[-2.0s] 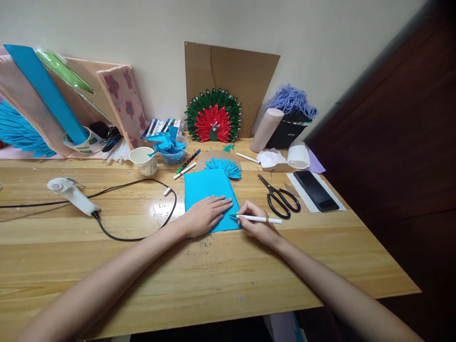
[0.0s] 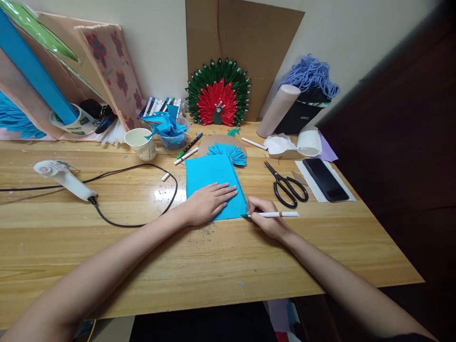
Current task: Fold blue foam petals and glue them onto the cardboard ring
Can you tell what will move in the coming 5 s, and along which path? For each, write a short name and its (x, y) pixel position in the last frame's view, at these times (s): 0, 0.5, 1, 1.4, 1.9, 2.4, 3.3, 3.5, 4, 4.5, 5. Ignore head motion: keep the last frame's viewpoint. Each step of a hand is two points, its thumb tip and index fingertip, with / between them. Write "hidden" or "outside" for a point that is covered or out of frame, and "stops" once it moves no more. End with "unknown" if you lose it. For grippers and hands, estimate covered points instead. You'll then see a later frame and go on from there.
white marker with green tip: (271, 215) (262, 214) (262, 226) (260, 215) (269, 218) (274, 206) (251, 191) (254, 190) (243, 191) (227, 174) (172, 152)
white cap of green marker: (165, 177) (165, 177) (165, 177) (165, 177) (165, 177) (165, 177) (212, 184) (210, 183) (213, 190) (201, 180) (181, 169)
right hand: (250, 213)/(255, 217) (243, 207)/(245, 208) (244, 221)/(244, 223) (243, 209)/(244, 209) (250, 215)/(253, 217) (254, 197)/(253, 195) (235, 181)/(230, 182) (238, 182)/(234, 184) (231, 187)/(226, 190) (230, 197)/(225, 185) (235, 184)/(231, 183)

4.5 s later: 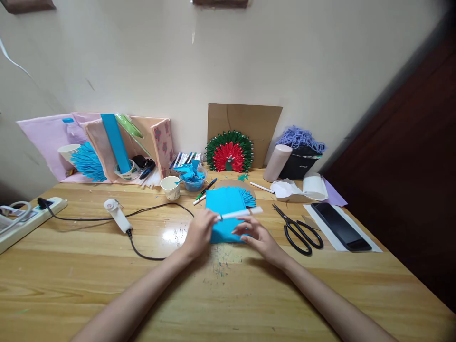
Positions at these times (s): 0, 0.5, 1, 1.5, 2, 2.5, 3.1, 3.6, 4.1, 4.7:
blue foam sheet: (228, 211) (228, 211) (245, 213) (242, 213) (242, 213) (240, 215) (242, 212) (252, 215) (260, 205) (228, 219)
white marker with green tip: (239, 214) (197, 194) stops
white marker with red tip: (200, 199) (200, 199) (213, 208) (253, 228) (279, 233) (271, 220) (270, 215) (282, 212) (298, 210) (246, 216)
white cap of green marker: (218, 219) (202, 208) (189, 200) stops
white cap of red marker: (196, 202) (196, 208) (195, 215) (229, 230) (252, 243) (218, 223) (192, 208) stops
left hand: (215, 218)/(220, 220) (198, 203)/(194, 203) (195, 214)/(195, 219) (231, 228)/(229, 231) (253, 241)/(243, 255) (202, 200)/(198, 197) (235, 240)/(251, 233) (240, 247)/(246, 220) unknown
right hand: (243, 236)/(238, 224) (247, 224)/(244, 223) (235, 235)/(231, 230) (244, 226)/(237, 222) (265, 230)/(256, 234) (261, 213)/(266, 214) (256, 209)/(263, 207) (266, 206)/(273, 206) (277, 202)/(281, 201) (243, 213)/(246, 212)

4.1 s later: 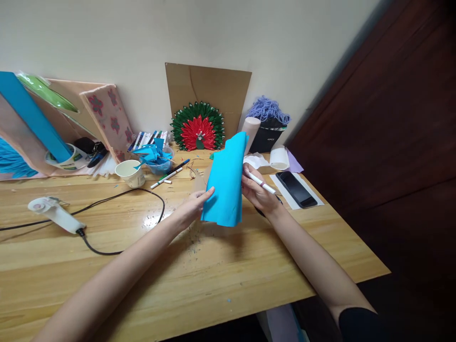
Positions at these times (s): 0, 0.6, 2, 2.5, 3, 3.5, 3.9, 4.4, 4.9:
blue foam sheet: (226, 182) (198, 200) (193, 201) stops
white marker with red tip: (260, 182) (216, 194) (226, 221) (228, 222) (229, 219) (235, 213) (220, 220) (217, 225) (217, 223)
right hand: (241, 177)/(246, 176) (213, 192)/(215, 191) (211, 220)/(211, 220) (211, 225)/(214, 225) (214, 218)/(215, 219) (218, 217)/(222, 221) (202, 220)/(205, 221) (201, 224)/(202, 225) (202, 221)/(203, 221)

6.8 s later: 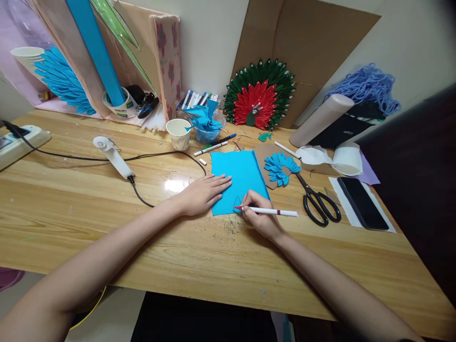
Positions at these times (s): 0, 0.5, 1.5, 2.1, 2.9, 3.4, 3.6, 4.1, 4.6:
white marker with red tip: (266, 211) (253, 212) (259, 211) (254, 208) (252, 214) (241, 214) (241, 217) (244, 208) (250, 213)
right hand: (240, 207)/(245, 210) (233, 205)/(234, 206) (239, 207)/(241, 211) (234, 202)/(234, 203) (228, 208)/(228, 208) (224, 208)/(222, 207) (223, 215)/(222, 216) (225, 204)/(224, 204) (230, 211)/(233, 215)

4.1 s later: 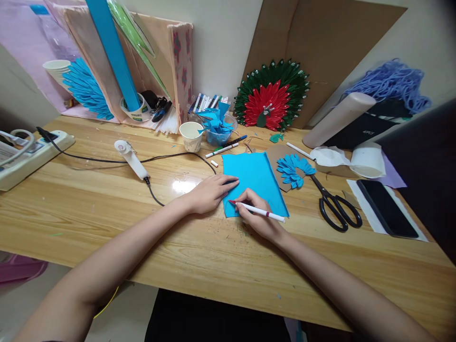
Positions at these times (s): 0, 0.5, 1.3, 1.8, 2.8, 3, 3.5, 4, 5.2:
blue foam sheet: (253, 183) (253, 183) (253, 183) (253, 183) (253, 183) (253, 183) (253, 183) (253, 183) (287, 162)
white marker with red tip: (258, 210) (265, 216) (255, 217) (257, 219) (364, 218) (351, 213) (342, 209) (335, 214) (239, 156)
white cap of red marker: (214, 163) (214, 163) (214, 163) (214, 163) (215, 165) (221, 162) (268, 184) (273, 197) (213, 164)
left hand: (230, 194)/(243, 184) (230, 193)/(243, 184) (228, 194)/(242, 183) (229, 194)/(242, 184) (217, 164)/(215, 164) (225, 164)/(221, 166) (274, 186)/(268, 185) (270, 196)/(267, 201) (320, 193)/(304, 190)
right hand: (238, 206)/(237, 206) (243, 213)/(247, 217) (236, 212)/(235, 213) (235, 217)/(236, 219) (306, 192)/(303, 193) (302, 192)/(291, 189) (300, 195)/(288, 192) (296, 204)/(285, 202) (316, 183)/(316, 191)

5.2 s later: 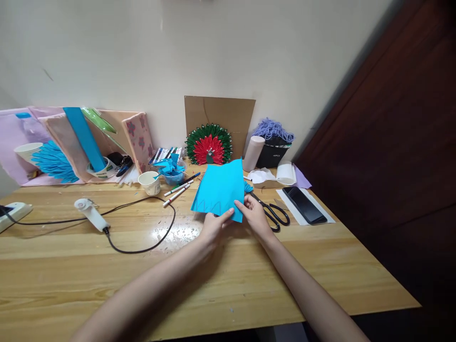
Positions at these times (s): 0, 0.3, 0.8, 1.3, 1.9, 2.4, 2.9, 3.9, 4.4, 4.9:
blue foam sheet: (220, 190) (231, 187) (219, 168) (217, 170) (220, 177) (226, 184) (218, 186) (218, 183) (224, 190) hidden
black scissors: (272, 212) (266, 215) (265, 202) (239, 226) (236, 227) (235, 226) (235, 228) stops
left hand: (235, 208)/(233, 208) (233, 195)/(228, 192) (214, 179)/(211, 171) (213, 187)/(202, 191) (215, 188)/(211, 183) (219, 195)/(211, 190) (211, 180)/(206, 190) (214, 187)/(203, 195) (219, 191)/(218, 187) unknown
right hand: (235, 201)/(241, 206) (256, 196)/(256, 200) (257, 203)/(265, 206) (239, 222)/(227, 227) (228, 221)/(230, 227) (229, 221)/(226, 228) (228, 223)/(228, 229) (224, 219)/(224, 226) (224, 218)/(223, 227) (231, 218)/(223, 228)

